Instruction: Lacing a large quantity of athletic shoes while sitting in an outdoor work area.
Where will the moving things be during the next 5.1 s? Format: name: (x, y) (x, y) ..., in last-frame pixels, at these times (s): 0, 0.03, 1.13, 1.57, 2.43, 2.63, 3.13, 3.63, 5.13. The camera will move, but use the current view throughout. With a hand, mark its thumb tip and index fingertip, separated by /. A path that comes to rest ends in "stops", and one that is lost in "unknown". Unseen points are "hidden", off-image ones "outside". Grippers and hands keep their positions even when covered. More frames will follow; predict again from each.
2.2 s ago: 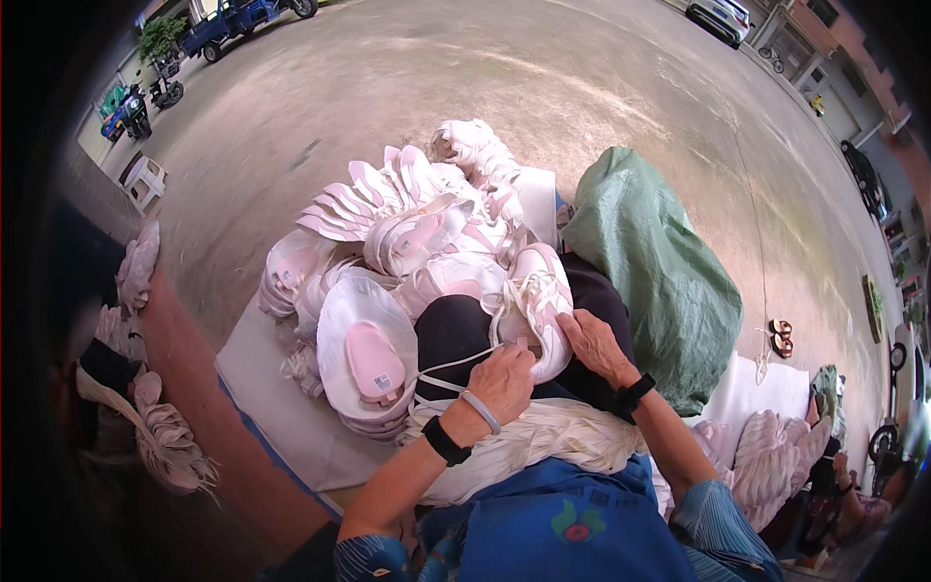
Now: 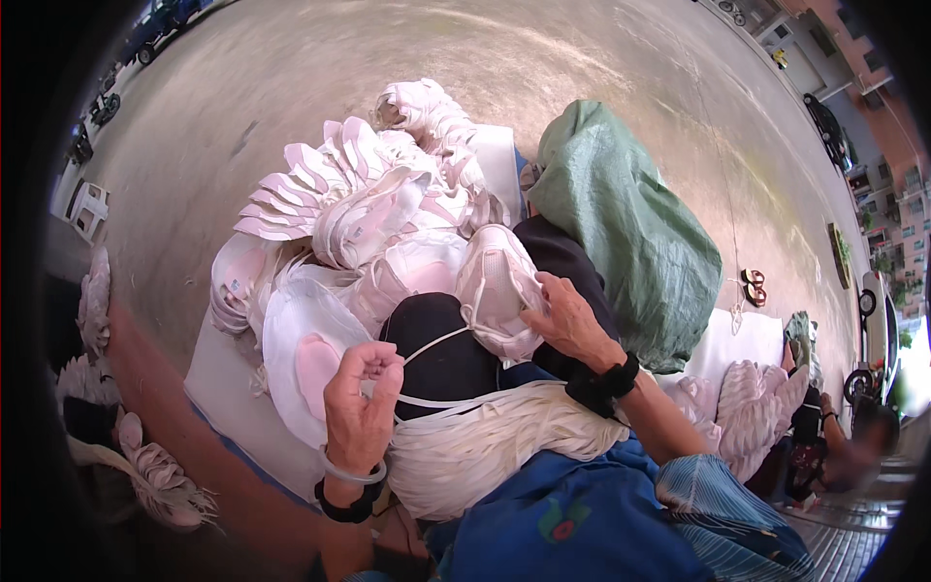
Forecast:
pink and white sneaker upper: (499, 291) (505, 291) (504, 296) (494, 298) (476, 305) (520, 306) (523, 302) (557, 329) (551, 297)
knotted white cord loop: (423, 349) (442, 338) (415, 362) (403, 372) (444, 388) (419, 369) (404, 376) (418, 400) (454, 367)
left hand: (388, 369)/(383, 351) (425, 364)/(416, 344) (496, 388)/(489, 356) (460, 362)/(455, 351) (441, 365)/(449, 359) (504, 372)/(501, 367) (503, 371)/(488, 352) (521, 419)/(515, 399) (533, 389)/(537, 375)
right hand: (529, 309)/(538, 272) (534, 315)/(545, 278) (529, 298)/(542, 270) (514, 281)/(469, 294) (482, 347)/(463, 314) (483, 348)/(462, 321) (457, 332)/(427, 305) (556, 348)/(525, 322) (596, 276)/(553, 276)

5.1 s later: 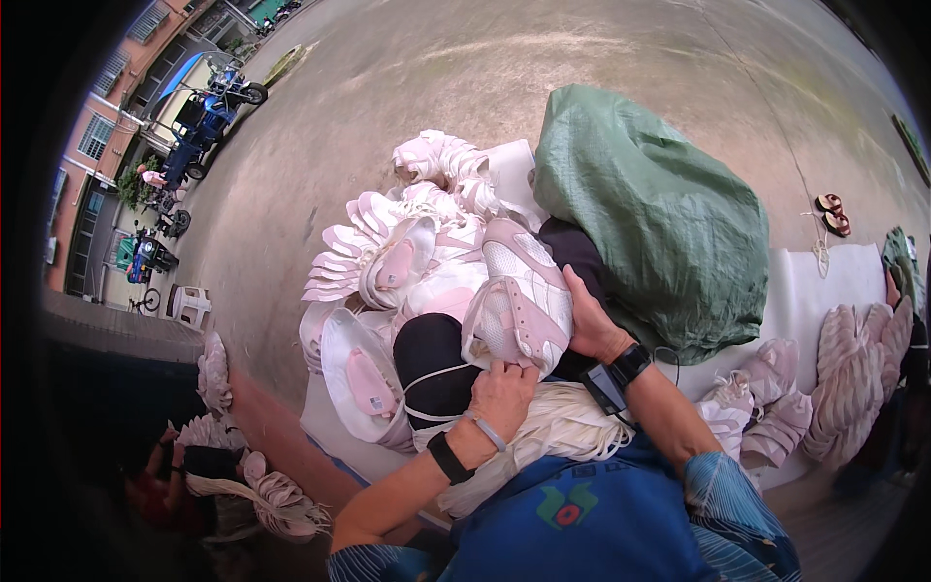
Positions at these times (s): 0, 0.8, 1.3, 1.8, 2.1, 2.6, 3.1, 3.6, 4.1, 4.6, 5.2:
pink and white sneaker upper: (521, 298) (504, 278) (494, 279) (510, 290) (511, 296) (517, 299) (522, 298) (508, 291) (522, 279) (516, 280) (512, 280)
knotted white cord loop: (433, 374) (453, 359) (445, 361) stops
left hand: (522, 386)/(526, 373) (542, 353)/(538, 347) (529, 361)/(524, 352) (497, 336)/(493, 296) (492, 336)/(492, 300) (498, 341)/(494, 310) (501, 340)/(489, 319) (500, 341)/(480, 317) (517, 328)/(502, 298) (513, 330)/(501, 298) (522, 344)/(505, 305)
right hand: (563, 266)/(523, 278) (524, 312)/(538, 263) (523, 312)/(536, 268) (530, 313)/(538, 284) (537, 315)/(540, 295) (536, 312)/(544, 294) (539, 320)/(551, 303) (537, 298)/(537, 290) (542, 298)/(543, 280) (540, 304)/(541, 284) (530, 321)/(519, 289)

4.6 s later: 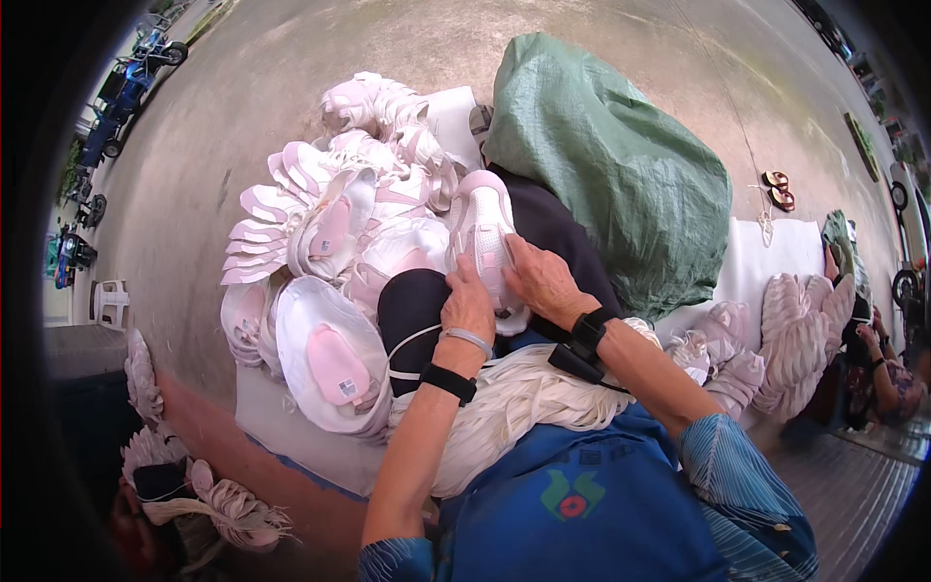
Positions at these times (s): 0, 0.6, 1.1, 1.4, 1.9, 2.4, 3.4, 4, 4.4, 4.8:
flat white shoelace: hidden hidden hidden hidden hidden hidden hidden (645, 307) (787, 306) (773, 304)
left hand: (478, 297)/(464, 261) (491, 314)/(470, 270) (494, 304)/(490, 267) (488, 311)/(467, 257) (480, 328)/(467, 271) (613, 389)/(611, 336) (601, 392)/(632, 340) stops
right hand: (512, 268)/(512, 245) (503, 287)/(491, 251) (518, 287)/(512, 258) (511, 286)/(514, 249) (536, 264)/(540, 250) (650, 332)/(643, 325) (648, 332)/(638, 332) (664, 297)/(655, 301) (869, 272)/(869, 272) (874, 208)/(867, 208)

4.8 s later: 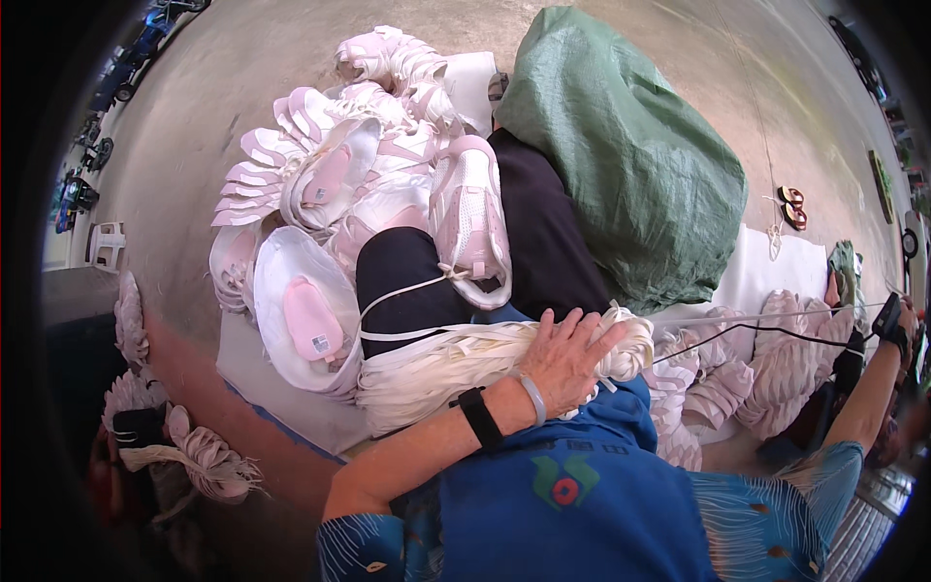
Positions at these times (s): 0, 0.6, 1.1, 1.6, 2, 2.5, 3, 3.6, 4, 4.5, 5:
flat white shoelace: (771, 316) (715, 217) (554, 238) (557, 240) (558, 242) (570, 241) (565, 242) (556, 235) (391, 220) (439, 275) (451, 241)
left hand: (590, 380)/(621, 322) (529, 320)/(518, 295) (469, 275)/(484, 275) (461, 278)/(475, 278) (456, 275)/(477, 280) (440, 259)/(475, 265) (439, 258)/(480, 265) (468, 302)/(484, 295) (316, 247)/(339, 224) (263, 279)/(279, 261) (427, 276)/(459, 282)
right hand: (887, 240)/(880, 239) (646, 172)/(635, 175) (489, 264)/(496, 263) (490, 278)/(498, 269) (489, 271)/(500, 263) (494, 270)/(505, 261) (493, 268)/(505, 257) (448, 281)/(459, 265) (435, 409)/(436, 393) (588, 226)/(586, 228) (512, 244)/(515, 244)

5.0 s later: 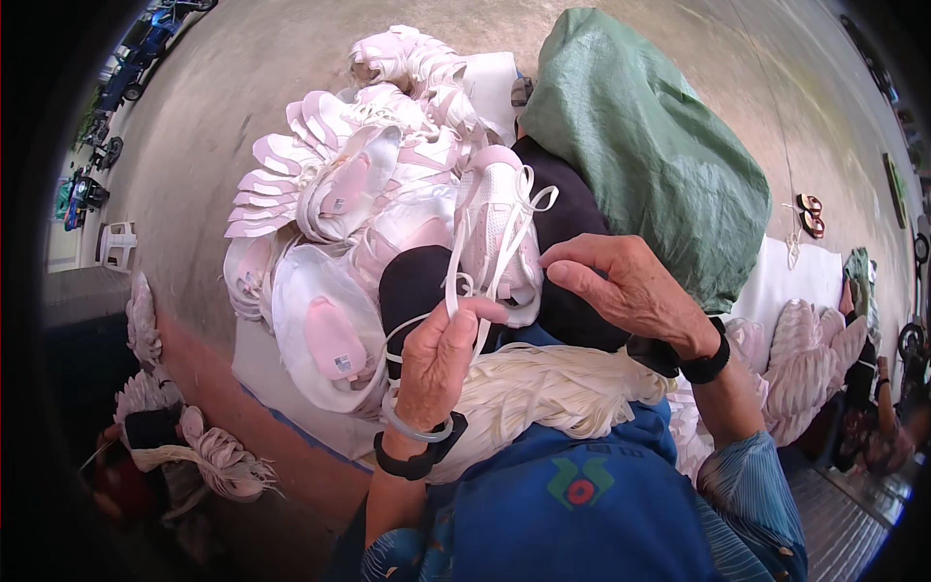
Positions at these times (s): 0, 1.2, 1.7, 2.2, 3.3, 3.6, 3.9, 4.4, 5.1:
flat white shoelace: (487, 274) (518, 281) (496, 256) (485, 254) (490, 252) stops
left hand: (463, 313)/(494, 314) (455, 363)/(487, 354) (205, 388)/(194, 352) (369, 255)/(380, 235) (480, 226)/(476, 206) (481, 220)/(481, 203) (484, 219)/(483, 206) (481, 221)/(484, 208) (495, 230)/(493, 211)
right hand: (553, 281)/(553, 276) (561, 278)/(547, 290) (666, 172)/(640, 166) (521, 217)/(524, 215) (521, 217)/(522, 216) (519, 218)/(520, 217) (517, 215)/(518, 214) (518, 216)/(518, 216) (520, 227)/(520, 218)

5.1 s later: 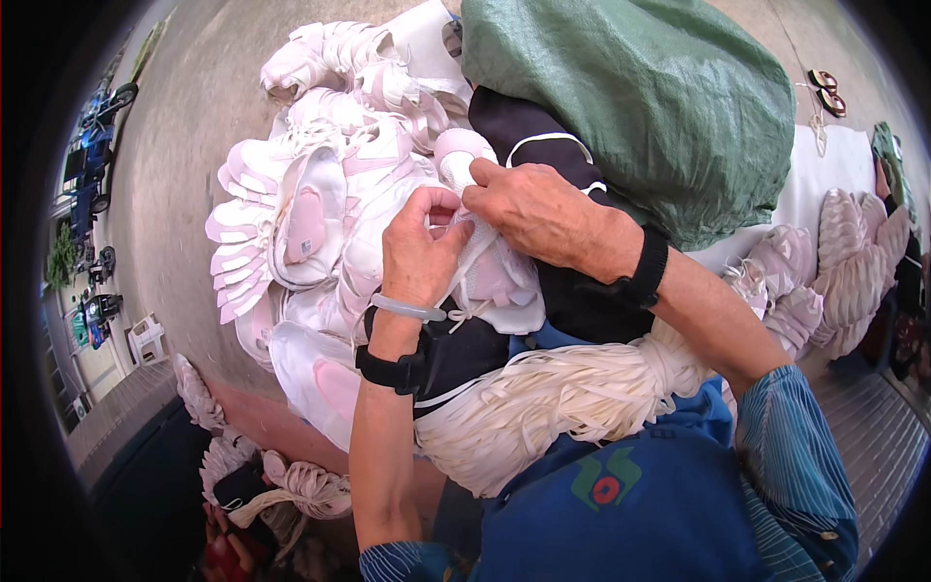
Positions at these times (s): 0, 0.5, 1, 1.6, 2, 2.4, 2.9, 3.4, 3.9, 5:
pink and white sneaker upper: (490, 237) (490, 239) (489, 240) (482, 235) (476, 231) (469, 234) (446, 232) stops
flat white shoelace: (473, 253) (471, 257) (469, 255) (473, 250) (478, 251) (468, 259) (439, 292) (402, 333) (397, 361) (427, 307)
left hand: (466, 226)/(456, 205) (468, 229)/(459, 205) (467, 222)/(456, 201) (462, 219)/(453, 205) (464, 210)/(454, 203) (438, 219)/(429, 218) (408, 281)/(409, 282) (419, 378)/(415, 379) (498, 415)/(486, 409) (408, 353)/(421, 332)
right hand: (493, 216)/(489, 205) (487, 207)/(478, 195) (478, 214)/(465, 199) (489, 206)/(485, 193) (495, 208)/(495, 196) (502, 198)/(504, 187) (429, 271)/(435, 260) (409, 312)/(425, 332) (410, 347)/(415, 366) (417, 363)/(415, 348)

